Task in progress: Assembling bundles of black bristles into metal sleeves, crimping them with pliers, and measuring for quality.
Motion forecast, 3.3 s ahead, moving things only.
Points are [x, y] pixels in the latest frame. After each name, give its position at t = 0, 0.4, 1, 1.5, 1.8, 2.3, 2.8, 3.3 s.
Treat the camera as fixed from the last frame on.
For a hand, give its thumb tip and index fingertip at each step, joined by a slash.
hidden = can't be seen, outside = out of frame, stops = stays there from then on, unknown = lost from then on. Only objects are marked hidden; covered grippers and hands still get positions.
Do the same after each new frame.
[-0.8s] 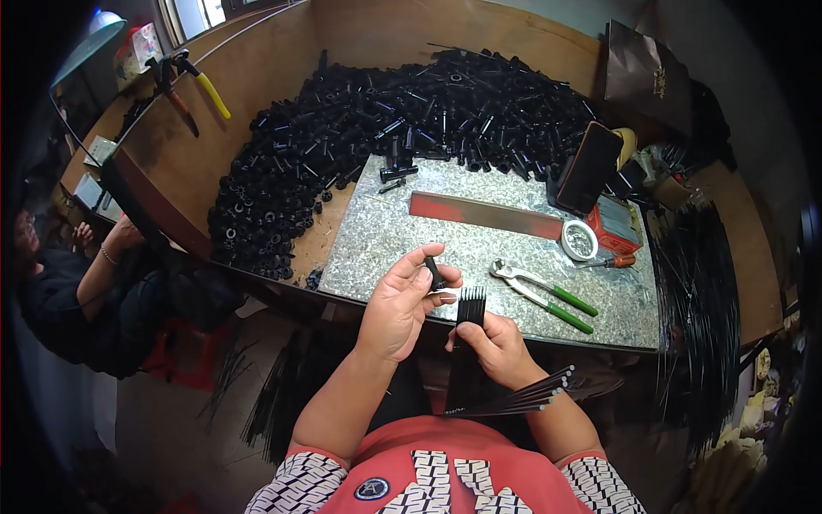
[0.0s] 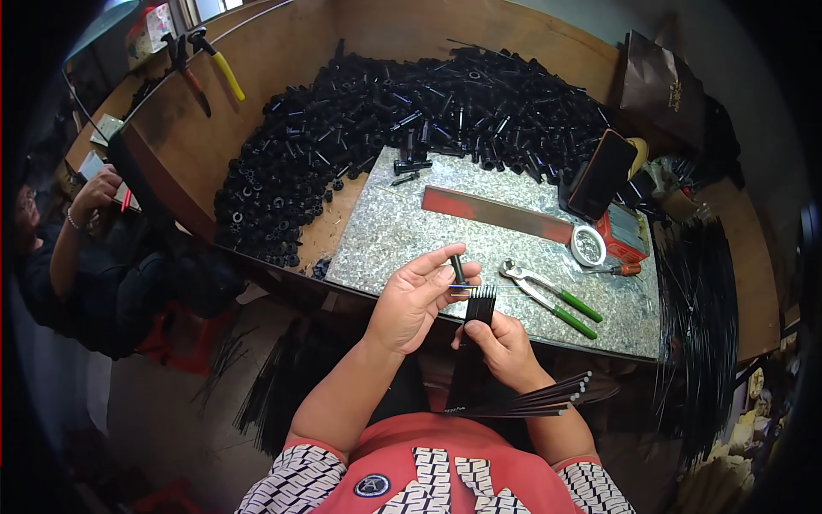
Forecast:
bundle of thin black rods: [466, 375] [466, 375] [467, 375] [465, 376] [455, 382] [459, 392] [465, 396] [469, 399]
black plastic sleeve with collar: [459, 275] [461, 275] [467, 280] [470, 282] [465, 291] [459, 308] [462, 311] [468, 311]
left hand: [450, 272]/[462, 246] [455, 272]/[464, 248] [460, 278]/[472, 258] [469, 304]/[475, 277] [463, 309]/[470, 288] [453, 325]/[463, 300] [458, 331]/[464, 310] [456, 323]/[475, 313]
right hand: [469, 325]/[461, 335] [466, 326]/[459, 334] [467, 328]/[460, 334] [465, 325]/[462, 331] [459, 338]/[460, 341] [459, 348]/[458, 348] [460, 349]/[456, 349] [467, 349]/[460, 352]

